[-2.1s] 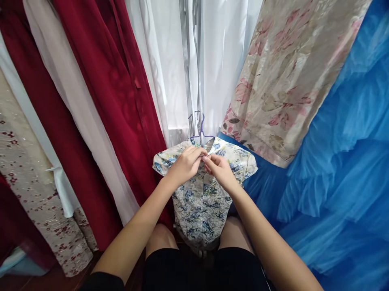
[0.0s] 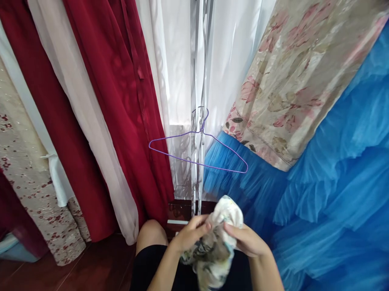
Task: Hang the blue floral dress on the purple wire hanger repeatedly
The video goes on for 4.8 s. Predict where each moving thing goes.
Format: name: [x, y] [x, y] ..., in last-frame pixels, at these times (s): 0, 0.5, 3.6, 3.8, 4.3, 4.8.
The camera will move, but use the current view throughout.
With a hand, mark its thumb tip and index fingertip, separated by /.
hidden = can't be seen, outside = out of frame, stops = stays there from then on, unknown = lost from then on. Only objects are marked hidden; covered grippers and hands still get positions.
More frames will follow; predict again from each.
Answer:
blue floral dress: [214, 241] [223, 200] [186, 194] [187, 190] [194, 188] [200, 185]
left hand: [212, 227]/[215, 224] [190, 201]/[182, 208] [160, 188]/[174, 185] [181, 204]/[178, 191] [194, 203]/[197, 198] [206, 207]/[201, 200]
right hand: [223, 225]/[213, 226] [253, 158]/[255, 158] [208, 190]/[211, 193] [196, 198]/[199, 207] [204, 208]/[211, 219] [205, 202]/[209, 212]

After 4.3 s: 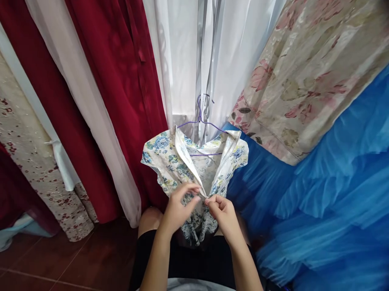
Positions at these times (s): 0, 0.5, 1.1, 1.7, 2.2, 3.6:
blue floral dress: [196, 179] [202, 176] [198, 175] [194, 174] [201, 189] [198, 208]
left hand: [195, 194]/[198, 190] [207, 199]/[202, 191] [203, 189]/[202, 183] [152, 118]/[157, 120] [171, 184]/[172, 183] [167, 179]/[167, 178]
right hand: [205, 199]/[211, 210] [207, 193]/[210, 204] [203, 139]/[203, 144] [196, 159]/[201, 164] [213, 184]/[211, 189] [225, 193]/[225, 195]

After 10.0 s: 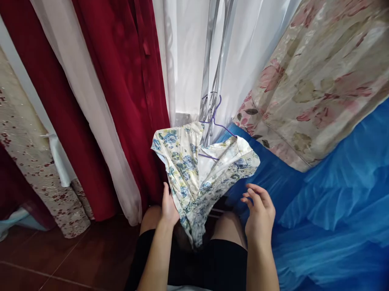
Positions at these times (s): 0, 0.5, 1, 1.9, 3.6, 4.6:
blue floral dress: hidden [204, 177] [204, 183] [207, 176] [204, 163] [200, 239]
right hand: [246, 189]/[248, 186] [211, 195]/[212, 198] [219, 196]/[220, 205] [213, 206]/[222, 212] [205, 166]/[205, 176] [204, 229]/[199, 228]

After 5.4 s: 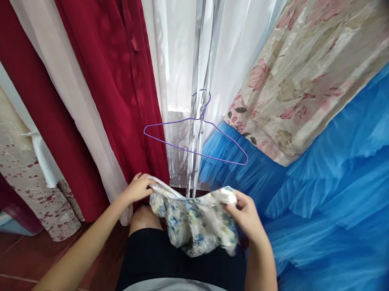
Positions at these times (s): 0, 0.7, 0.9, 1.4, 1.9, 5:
blue floral dress: [194, 220] [183, 181] [190, 181] [198, 179] [193, 184] [189, 184]
left hand: [154, 190]/[158, 188] [168, 130]/[167, 123] [170, 132]/[169, 126] [160, 125]/[156, 125] [151, 144]/[155, 144] unknown
right hand: [225, 205]/[224, 199] [216, 162]/[214, 165] [238, 159]/[242, 152] [251, 138]/[241, 141] [255, 149]/[242, 148] [204, 211]/[200, 217]

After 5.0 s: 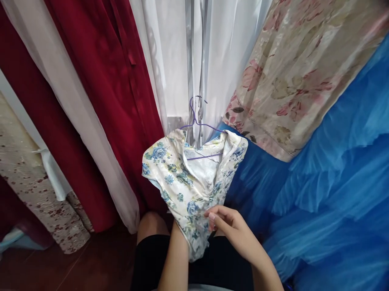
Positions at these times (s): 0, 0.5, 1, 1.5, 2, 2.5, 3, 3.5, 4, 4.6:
blue floral dress: [193, 186] [191, 186] [196, 183] [197, 181] [197, 181] [197, 181] [196, 180] [194, 179] [196, 180] [203, 180]
right hand: [210, 212]/[206, 218] [202, 204]/[205, 214] [205, 206]/[210, 218] [208, 204]/[215, 214] [206, 204]/[211, 204] [204, 208]/[207, 211] [203, 206]/[205, 210] [199, 138]/[197, 139] [200, 137]/[200, 140] [242, 128]/[241, 129]

